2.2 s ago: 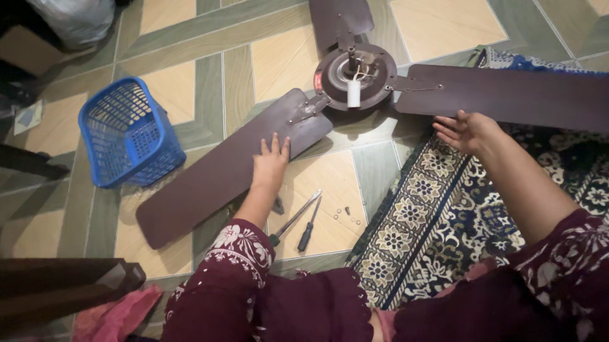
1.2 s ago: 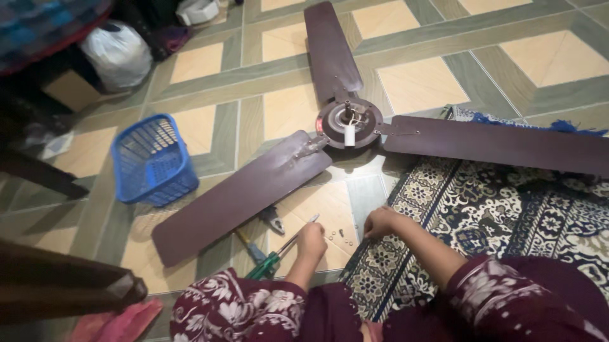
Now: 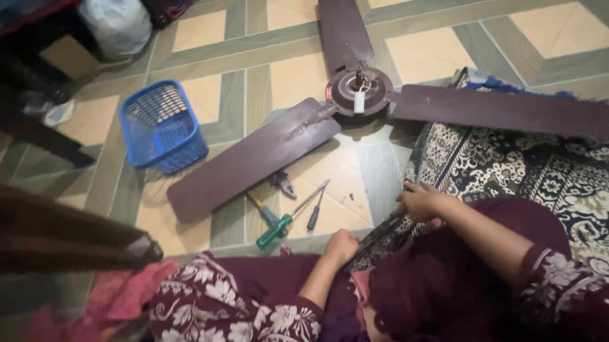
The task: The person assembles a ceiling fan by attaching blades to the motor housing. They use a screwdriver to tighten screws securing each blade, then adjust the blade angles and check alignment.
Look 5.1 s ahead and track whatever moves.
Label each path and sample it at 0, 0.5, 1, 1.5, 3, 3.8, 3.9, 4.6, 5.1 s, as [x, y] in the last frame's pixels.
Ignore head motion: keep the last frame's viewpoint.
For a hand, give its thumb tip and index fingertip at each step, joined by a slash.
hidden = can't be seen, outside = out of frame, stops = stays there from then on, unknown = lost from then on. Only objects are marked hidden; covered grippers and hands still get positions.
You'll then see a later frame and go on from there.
left hand: [356, 243]/[360, 238] [347, 205]/[344, 189] [338, 207]/[341, 207] [336, 208]/[336, 207] [353, 209]/[355, 209] [349, 211]/[354, 208] [350, 212]/[354, 209] [352, 207]/[354, 202] [349, 192]/[344, 184]
right hand: [412, 217]/[391, 216] [388, 211]/[373, 214] [384, 214]/[370, 214] [373, 183]/[367, 175] [370, 171]/[365, 183] [369, 173]/[365, 183] [369, 173]/[365, 183] [365, 173]/[362, 184] [366, 171]/[359, 186]

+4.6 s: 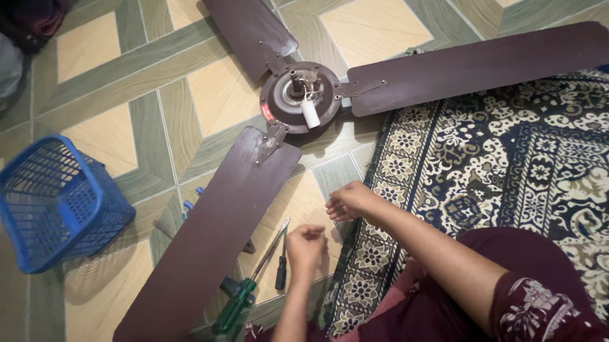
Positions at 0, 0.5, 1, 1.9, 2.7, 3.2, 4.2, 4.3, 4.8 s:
left hand: [322, 238]/[323, 231] [315, 224]/[307, 212] [307, 225]/[308, 216] [305, 234]/[308, 222] [301, 234]/[302, 213] [294, 229]/[295, 214] [309, 240]/[319, 212] [309, 241]/[319, 216] [350, 249]/[360, 248]
right hand: [330, 195]/[329, 207] [331, 191]/[326, 209] [333, 194]/[329, 210] [331, 200]/[333, 210] [328, 198]/[332, 206] [351, 222]/[350, 220] [355, 226]/[350, 225] [353, 226]/[354, 224] [362, 232]/[357, 231]

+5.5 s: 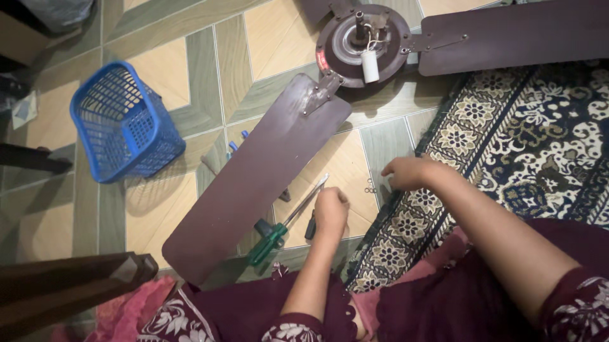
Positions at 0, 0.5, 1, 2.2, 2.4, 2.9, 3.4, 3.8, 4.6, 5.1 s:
left hand: [344, 200]/[345, 199] [357, 195]/[354, 194] [372, 203]/[374, 199] [361, 176]/[357, 167] [362, 177]/[359, 170] [357, 172]/[356, 167] [311, 154]/[337, 132] [336, 173]/[323, 138] [297, 173]/[305, 145] [341, 210]/[325, 210]
right hand: [395, 184]/[387, 175] [395, 168]/[387, 155] [390, 174]/[381, 160] [367, 173]/[367, 171] [368, 176]/[369, 174] [373, 155]/[371, 153] [371, 147]/[368, 146] [374, 167]/[373, 162] [432, 99]/[430, 105] [365, 175]/[353, 161]

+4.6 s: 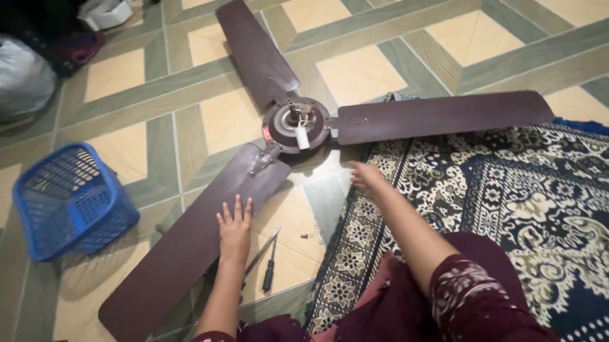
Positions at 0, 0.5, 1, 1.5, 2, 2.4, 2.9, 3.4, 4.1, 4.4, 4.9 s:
brown three-blade ceiling fan: [297, 126] [297, 126] [297, 126] [282, 119] [305, 140] [304, 156] [326, 187] [343, 212] [317, 199] [314, 187] [302, 157]
small black screwdriver: [270, 267] [270, 267] [259, 229] [200, 200] [178, 241] [201, 278] hidden hidden outside outside [150, 312]
left hand: [242, 222]/[249, 196] [281, 252]/[267, 254] [273, 227]/[264, 231] [218, 207]/[201, 209] [198, 244]/[170, 237] [209, 260]/[199, 262] [266, 302]/[258, 298] [333, 308]/[312, 285] [106, 326]/[73, 331] [105, 329]/[79, 339] [147, 295]/[131, 292]
right hand: [348, 161]/[349, 167] [301, 220]/[290, 210] [316, 185]/[312, 180] [271, 183]/[269, 183] [230, 259]/[228, 249] [234, 275]/[239, 269] [283, 291]/[283, 270] [305, 302]/[312, 278] [307, 339]/[315, 311] [348, 313]/[359, 284] [402, 256]/[420, 234]

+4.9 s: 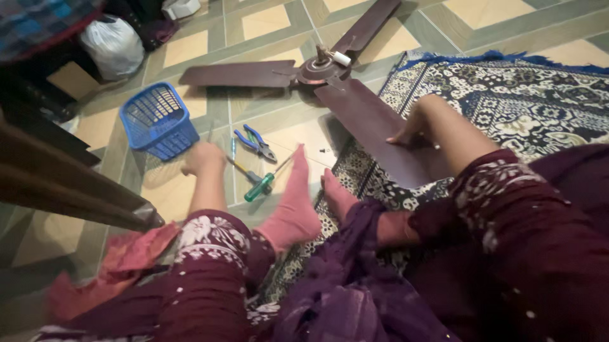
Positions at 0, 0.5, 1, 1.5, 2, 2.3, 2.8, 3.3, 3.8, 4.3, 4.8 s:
brown three-blade ceiling fan: [322, 70] [329, 56] [319, 56] stops
blue plastic basket: [158, 122] [158, 122] [158, 122] [158, 122] [158, 122] [158, 122] [158, 122] [158, 122] [153, 118] [72, 80] [151, 130]
large green-handled screwdriver: [270, 177] [270, 177] [252, 153] [213, 163] [188, 99] stops
small black screwdriver: [219, 146] [237, 154] [229, 164] [221, 173] [212, 154] [219, 148] [229, 146] [228, 155] [236, 167] stops
blue-handled pliers: [257, 144] [257, 144] [257, 144] [261, 136] [256, 134] [233, 172] [228, 161] stops
long yellow tool with grey-blue handle: [242, 170] [242, 170] [242, 170] [242, 170] [242, 170] [242, 170] [242, 170] [243, 158] [236, 164] stops
small green and yellow screwdriver: hidden hidden [242, 110] [242, 110] [242, 110] [242, 110] [242, 110] [238, 133] [239, 147] stops
left hand: [215, 149]/[204, 151] [252, 167]/[241, 165] [262, 163]/[252, 160] [229, 190]/[224, 196] [222, 164]/[208, 167] [229, 159]/[221, 160] [238, 161]/[234, 158] [235, 165]/[230, 166] [167, 144]/[165, 137] [111, 127]/[114, 118] [162, 156]/[166, 148]
right hand: [398, 144]/[416, 136] [435, 139]/[457, 144] [333, 124]/[334, 118] [273, 152]/[282, 145] [271, 149]/[273, 156] [248, 184]/[253, 190] [259, 158]/[264, 140] [259, 169]/[255, 157] [259, 173]/[254, 156] [258, 180]/[254, 162] [255, 180]/[250, 163]

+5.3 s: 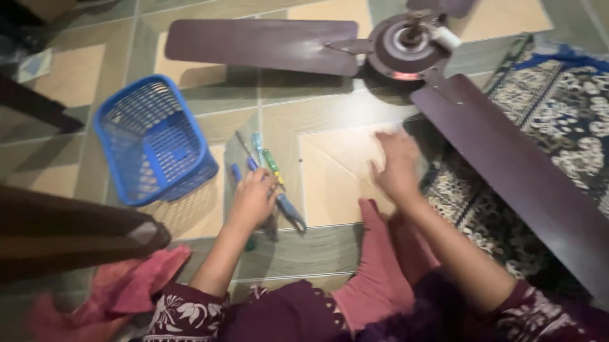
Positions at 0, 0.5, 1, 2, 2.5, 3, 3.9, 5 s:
brown three-blade ceiling fan: [407, 48] [407, 48] [407, 48] [420, 39] [417, 50] [420, 77] [416, 108] [449, 101]
left hand: [275, 194]/[277, 184] [333, 211]/[334, 203] [232, 178]/[207, 155] [319, 73]/[319, 80] [317, 104]/[313, 97] [315, 132]/[306, 120] [314, 150]/[311, 146] [434, 148]/[430, 141]
right hand: [371, 165]/[379, 134] [489, 161]/[488, 125] [468, 185]/[456, 158] [455, 109]/[449, 107] [446, 125]/[447, 118] [450, 163]/[453, 155] [457, 183]/[454, 181] [437, 164]/[455, 148]

